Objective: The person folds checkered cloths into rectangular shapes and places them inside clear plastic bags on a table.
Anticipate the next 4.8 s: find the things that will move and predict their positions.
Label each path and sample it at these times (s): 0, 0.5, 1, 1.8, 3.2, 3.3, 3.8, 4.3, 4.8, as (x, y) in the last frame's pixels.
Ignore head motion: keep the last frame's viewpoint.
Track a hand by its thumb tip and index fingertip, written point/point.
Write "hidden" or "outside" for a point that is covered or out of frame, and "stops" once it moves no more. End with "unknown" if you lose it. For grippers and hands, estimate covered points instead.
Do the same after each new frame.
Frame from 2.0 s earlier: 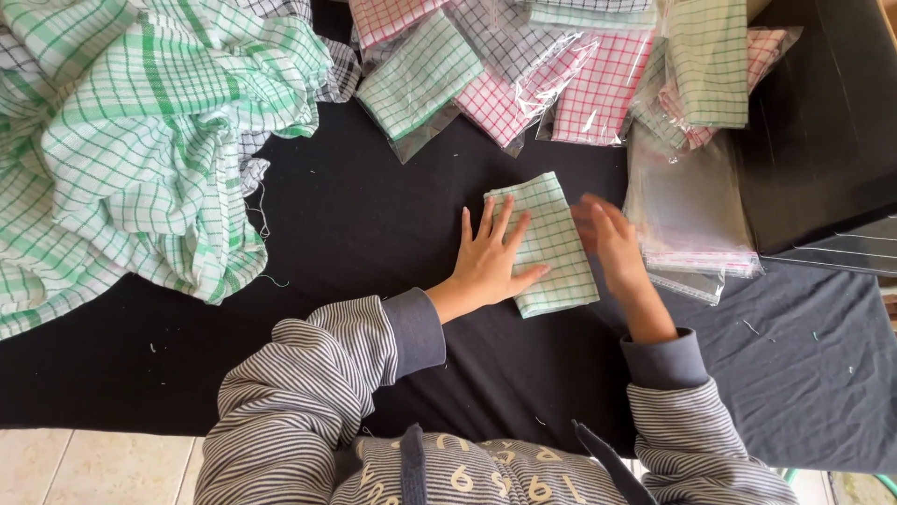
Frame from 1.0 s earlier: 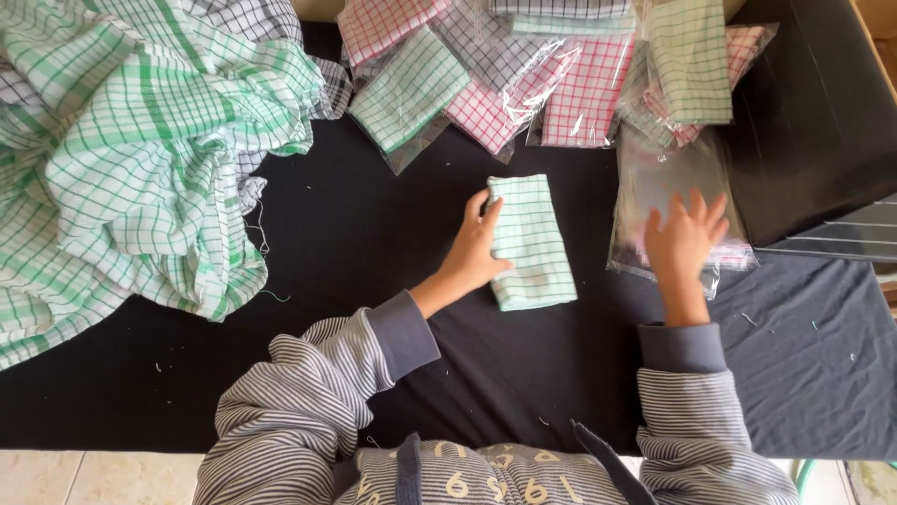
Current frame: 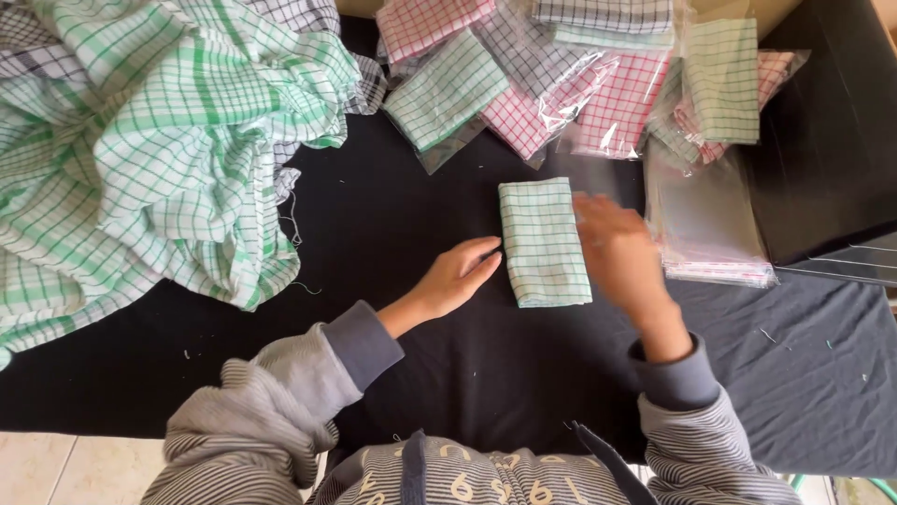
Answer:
folded green checkered cloth: (544, 243) (544, 243) (542, 242) (543, 280) (532, 271) (532, 279) (542, 278) (527, 277) (501, 285)
clear plastic bag: (596, 196) (443, 209) (427, 203) (401, 182) (435, 188) (435, 192) (430, 194) (434, 185) (425, 176)
left hand: (497, 259)/(503, 237) (454, 231)/(443, 193) (449, 227)/(430, 190) (414, 199)/(378, 169) (461, 242)/(455, 223) (460, 247)/(452, 226) (464, 246)/(463, 235) (471, 237)/(474, 224) (476, 242)/(473, 242)
right hand: (582, 225)/(574, 206) (560, 220)/(575, 201) (538, 232)/(557, 227) (559, 269)/(551, 244) (531, 258)/(523, 253) (535, 259)/(527, 245) (552, 230)/(544, 235) (535, 232)/(523, 240) (519, 227)/(503, 238)

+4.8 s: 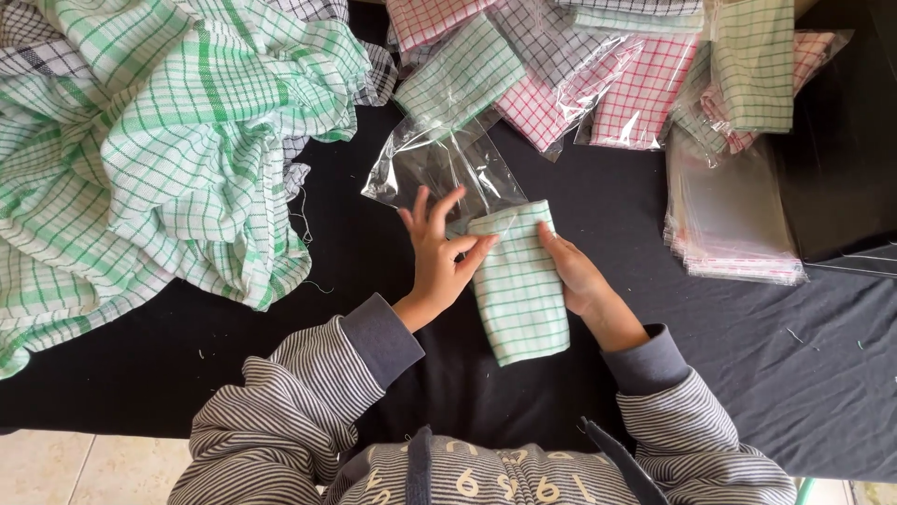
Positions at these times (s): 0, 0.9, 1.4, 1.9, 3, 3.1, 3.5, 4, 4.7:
folded green checkered cloth: (519, 282) (511, 272) (509, 279) (501, 276) (500, 238) (498, 234) (484, 230) (481, 221) (503, 216)
clear plastic bag: (444, 175) (450, 145) (460, 162) (461, 167) (473, 201) (472, 201) (470, 202) (476, 212) (507, 231)
left hand: (493, 238)/(490, 238) (472, 222)/(461, 187) (484, 230)/(475, 186) (483, 226)/(479, 211) (484, 238)/(479, 236) (486, 238)/(481, 238) (483, 237)/(479, 235) (498, 246)/(492, 243) (506, 258)/(500, 245)
right hand: (538, 223)/(520, 233) (529, 223)/(514, 231) (531, 213)/(512, 230) (523, 255)/(511, 244) (561, 248)/(579, 228) (563, 239)/(580, 231) (524, 289)/(514, 255) (518, 261)/(515, 246) (561, 267)/(547, 266)

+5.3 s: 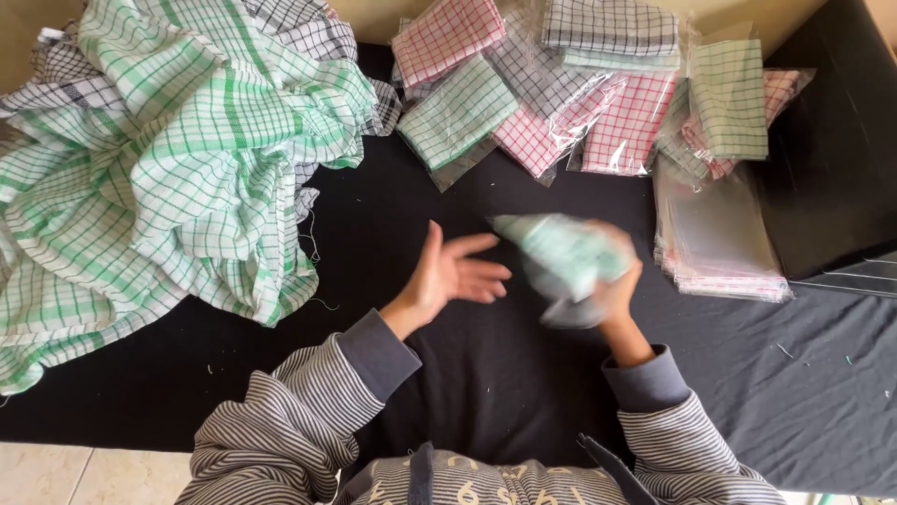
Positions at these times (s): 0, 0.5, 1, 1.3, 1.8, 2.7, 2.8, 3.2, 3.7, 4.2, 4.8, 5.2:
folded green checkered cloth: (568, 255) (587, 179) (503, 50) (452, 25) (385, 64) (424, 99) (424, 99) (430, 77) (418, 90) stops
clear plastic bag: (565, 269) (605, 177) (507, 47) (450, 32) (391, 68) (432, 97) (432, 97) (435, 75) (423, 89) stops
black and white checkered cloth: (306, 196) (306, 196) (306, 196) (306, 196) (306, 196) (306, 196) (306, 196) (306, 196) (306, 196) (306, 196) (314, 203) (379, 219)
left hand: (432, 222)/(495, 239) (444, 252)/(423, 216) (443, 251)/(422, 218) (442, 252)/(421, 214) (442, 253)/(421, 215) (442, 255)/(421, 219) (443, 254)/(421, 218) (443, 251)/(422, 218) (413, 234)/(403, 212) (284, 206)/(287, 180) (304, 194)/(295, 175) (294, 203)/(289, 177)
right hand: (566, 256)/(581, 241) (623, 180)/(612, 181) (538, 59)/(534, 56) (468, 68)/(450, 43) (422, 77)/(416, 67) (499, 39)/(519, 11) (484, 26)/outside (440, 152)/(423, 115) (498, 322)/(495, 276) (368, 292)/(357, 260) (336, 227)/(337, 230) (492, 261)/(492, 273)

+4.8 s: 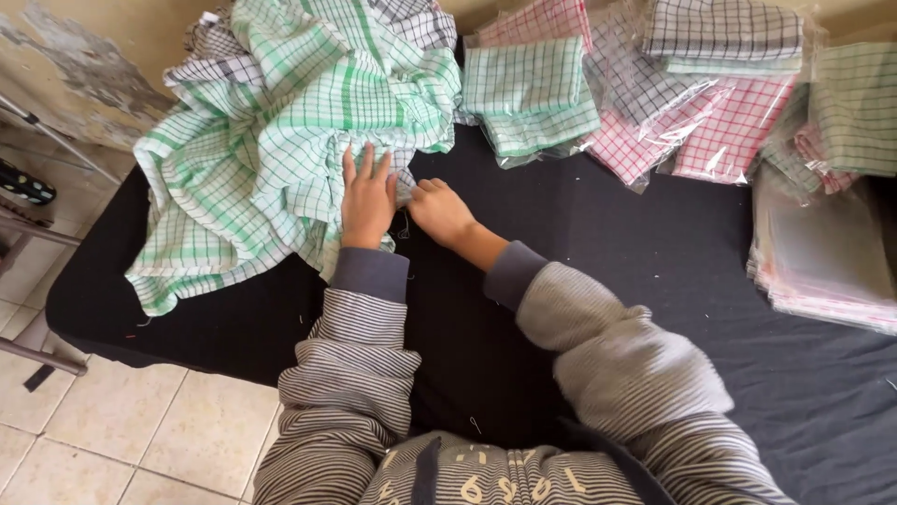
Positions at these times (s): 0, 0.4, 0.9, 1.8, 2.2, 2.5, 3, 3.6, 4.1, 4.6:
black and white checkered cloth: (404, 182) (466, 200) (595, 251) (616, 235) (608, 245) (602, 248) (569, 256) (552, 265) (575, 225) (583, 229)
left hand: (397, 173)/(389, 155) (385, 181)/(383, 156) (374, 184)/(372, 159) (501, 230)/(505, 226) (499, 217)/(459, 204) (510, 215)/(491, 204) (456, 197)/(446, 185) (475, 187)/(478, 176) (460, 156)/(448, 109) (491, 307)/(500, 283)
right hand: (418, 207)/(418, 211) (570, 254)/(568, 266) (769, 389)/(779, 395) (738, 160)/(744, 160) (691, 213)/(706, 201) (641, 265)/(627, 257) (711, 260)/(733, 267) (666, 241)/(655, 201) (727, 171)/(770, 132) (651, 340)/(666, 273)

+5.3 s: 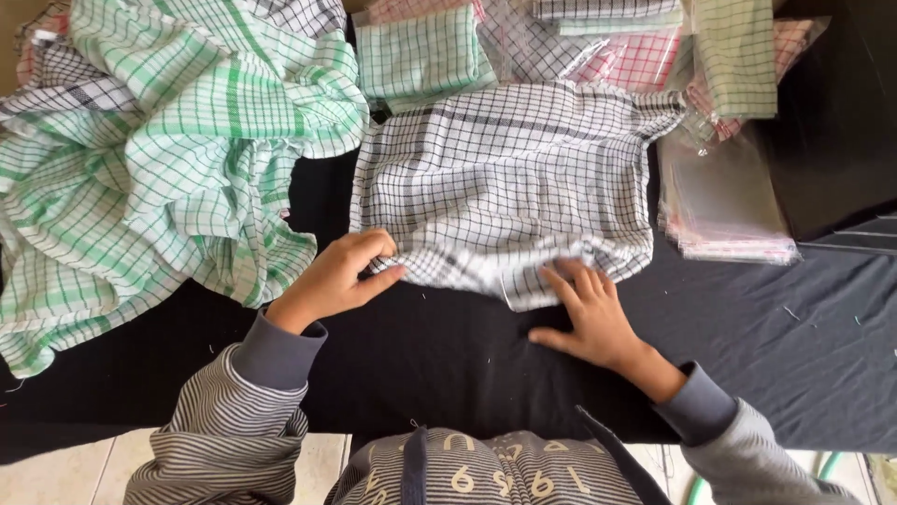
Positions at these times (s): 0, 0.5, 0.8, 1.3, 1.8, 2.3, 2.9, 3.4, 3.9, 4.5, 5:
black and white checkered cloth: (505, 194) (507, 174) (503, 178) (507, 246) (502, 280) (507, 281) (502, 243) (502, 246) (494, 252) (492, 215) (500, 209)
left hand: (404, 277)/(383, 271) (383, 238)/(348, 256) (382, 251)/(339, 267) (340, 343)/(338, 324) (354, 289)/(352, 285) (400, 154)/(389, 147) (421, 283)/(435, 249) (384, 363)/(381, 358) (361, 378)/(340, 376) (375, 192)/(365, 187) (395, 188)/(384, 168)
right hand: (531, 332)/(543, 274) (640, 241)/(635, 230) (614, 257)/(633, 236) (714, 376)/(695, 366) (689, 300)/(675, 280) (659, 167)/(657, 158) (615, 274)/(596, 258) (623, 438)/(628, 417) (717, 406)/(691, 403) (665, 236)/(656, 226) (645, 225)/(657, 211)

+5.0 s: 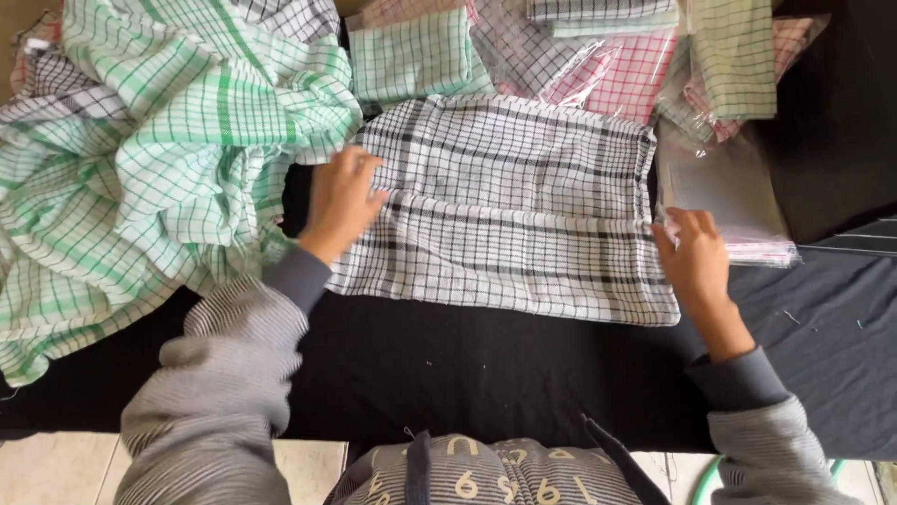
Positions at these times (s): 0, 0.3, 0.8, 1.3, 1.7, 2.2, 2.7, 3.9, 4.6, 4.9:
black and white checkered cloth: (502, 213) (498, 209) (499, 213) (493, 209) (503, 214) (507, 217) (504, 246) (497, 247) stops
left hand: (395, 193)/(384, 173) (506, 279)/(508, 260) (379, 252)/(364, 209) (490, 268)/(491, 225) (405, 194)/(379, 188) (409, 133)/(397, 110) (377, 203)/(363, 198) (342, 241)/(350, 243) (404, 229)/(388, 196) (399, 210)/(385, 188)
right hand: (649, 229)/(661, 215) (526, 275)/(523, 249) (605, 251)/(624, 220) (518, 274)/(518, 235) (612, 232)/(631, 209) (607, 145)/(611, 113) (628, 211)/(626, 209) (600, 279)/(597, 259) (579, 255)/(584, 233) (279, 464)/(304, 404)

